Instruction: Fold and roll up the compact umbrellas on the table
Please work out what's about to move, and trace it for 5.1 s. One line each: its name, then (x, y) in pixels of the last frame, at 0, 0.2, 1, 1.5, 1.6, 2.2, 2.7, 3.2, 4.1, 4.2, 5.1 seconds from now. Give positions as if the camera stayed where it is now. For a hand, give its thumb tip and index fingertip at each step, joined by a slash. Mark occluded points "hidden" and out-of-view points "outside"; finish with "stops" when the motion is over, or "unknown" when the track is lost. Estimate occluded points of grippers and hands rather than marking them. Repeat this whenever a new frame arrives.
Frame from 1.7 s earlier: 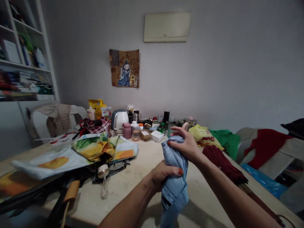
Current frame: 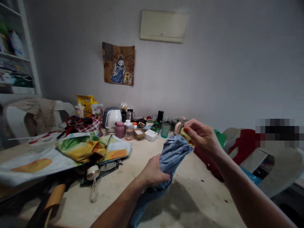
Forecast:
light blue compact umbrella: (166, 168) (164, 166) (164, 166) (164, 164) (162, 162) (157, 160) (157, 165) (146, 166) (155, 176) (151, 173) (149, 167)
left hand: (169, 178)/(171, 161) (164, 175)/(164, 157) (159, 173)/(163, 151) (163, 174)/(166, 160) (162, 172)/(164, 159) (162, 171)/(162, 161) (160, 180)/(163, 167) (141, 168)/(160, 163) (144, 176)/(168, 170) (143, 173)/(166, 167) (144, 160)/(158, 158)
right hand: (183, 131)/(187, 133) (172, 146)/(177, 145) (179, 137)/(186, 141) (181, 166)/(180, 129) (173, 145)/(180, 125) (190, 150)/(186, 126) (164, 146)/(177, 121) (177, 135)/(176, 131) (175, 127)/(174, 132) (176, 126)/(175, 129) (160, 165)/(166, 165)

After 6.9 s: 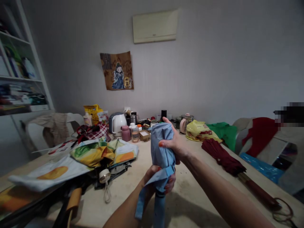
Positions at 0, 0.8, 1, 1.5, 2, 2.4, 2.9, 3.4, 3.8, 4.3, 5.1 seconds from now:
light blue compact umbrella: (163, 167) (169, 168) (169, 165) (171, 163) (173, 157) (171, 154) (174, 157) (171, 164) (173, 166) (173, 167) (169, 168)
left hand: (159, 170)/(172, 175) (169, 170)/(179, 177) (174, 165)/(177, 166) (179, 168)/(175, 164) (176, 175)/(186, 176) (178, 168)/(173, 167) (175, 161)/(175, 169) (172, 174)/(177, 161) (180, 180)/(180, 177) (182, 182)/(176, 177) (173, 183)/(180, 175)
right hand: (160, 142)/(163, 118) (166, 133)/(170, 119) (162, 133)/(172, 119) (161, 138)/(168, 128) unknown

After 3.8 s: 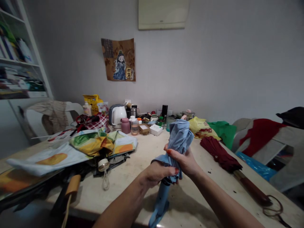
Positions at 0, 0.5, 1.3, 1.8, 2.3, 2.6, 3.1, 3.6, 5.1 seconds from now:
light blue compact umbrella: (172, 160) (172, 161) (168, 161) (172, 163) (167, 163) (172, 164) (174, 161) (170, 160) (167, 163)
left hand: (179, 173)/(178, 170) (180, 175)/(175, 171) (171, 175)/(179, 169) (162, 179)/(181, 166) (158, 188)/(178, 167) (160, 187)/(177, 167) (167, 178)/(177, 163) (175, 175)/(173, 171) (170, 174)/(178, 169)
right hand: (167, 150)/(168, 148) (167, 151)/(167, 147) (193, 128)/(192, 122) (197, 124)/(198, 127) (200, 142)/(200, 139) (196, 146)/(194, 144) (204, 113)/(206, 122) (165, 143)/(172, 128) (172, 153)/(174, 157)

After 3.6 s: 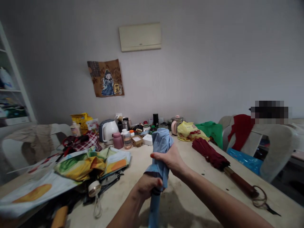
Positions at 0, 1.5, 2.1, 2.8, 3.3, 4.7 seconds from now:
light blue compact umbrella: (159, 169) (153, 173) (148, 161) (146, 158) (148, 157) (158, 155)
left hand: (164, 183)/(165, 180) (159, 184)/(167, 177) (156, 167)/(153, 159) (151, 166)/(143, 152) (150, 164)/(147, 154) (163, 167)/(162, 158)
right hand: (151, 153)/(158, 137) (163, 162)/(166, 165) (169, 158)/(176, 165) (152, 166)/(157, 172) (149, 164)/(152, 170) (166, 173)/(162, 161)

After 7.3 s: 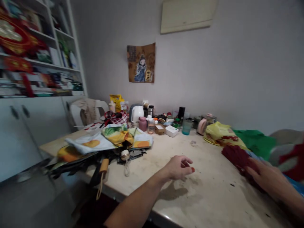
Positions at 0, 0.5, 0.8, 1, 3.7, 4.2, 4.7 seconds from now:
yellow, green and white patterned umbrella: (118, 138) (118, 138) (120, 139) (126, 134) (201, 166) (192, 173) (193, 180)
left hand: (195, 173)/(193, 166) (130, 155)/(128, 152) (132, 160)/(131, 152) (127, 135)/(127, 132) (174, 173)/(185, 156) (161, 148)/(168, 147) (131, 129)/(133, 123)

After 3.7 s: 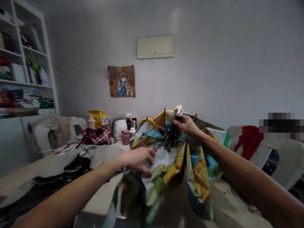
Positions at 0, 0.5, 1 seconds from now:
yellow, green and white patterned umbrella: (170, 161) (168, 171) (170, 178)
left hand: (151, 172)/(160, 157) (142, 155)/(149, 153) (113, 142)/(115, 136)
right hand: (172, 121)/(175, 123) (174, 150)/(172, 145) (206, 153)/(203, 156)

